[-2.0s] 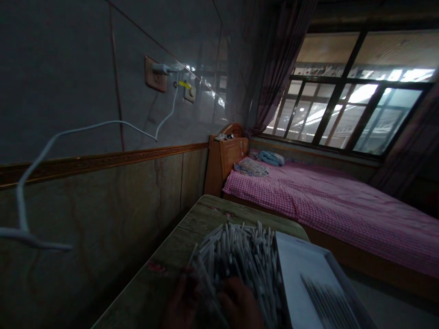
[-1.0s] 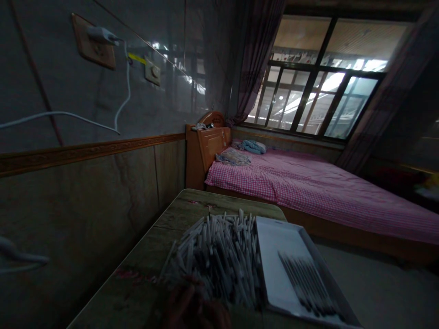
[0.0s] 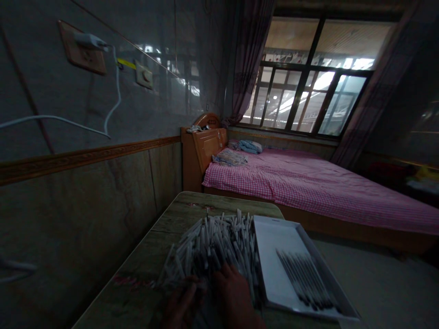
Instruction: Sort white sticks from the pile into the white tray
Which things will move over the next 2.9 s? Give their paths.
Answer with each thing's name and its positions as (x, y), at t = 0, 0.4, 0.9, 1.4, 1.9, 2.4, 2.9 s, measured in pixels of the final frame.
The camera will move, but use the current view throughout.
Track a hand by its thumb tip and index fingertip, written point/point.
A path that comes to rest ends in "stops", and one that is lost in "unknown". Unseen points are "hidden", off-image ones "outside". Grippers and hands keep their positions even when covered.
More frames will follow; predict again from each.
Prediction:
right hand: (222, 283)/(213, 285) (213, 294)/(211, 290) (211, 292)/(208, 289) (211, 297)/(208, 290) (214, 290)/(214, 285) stops

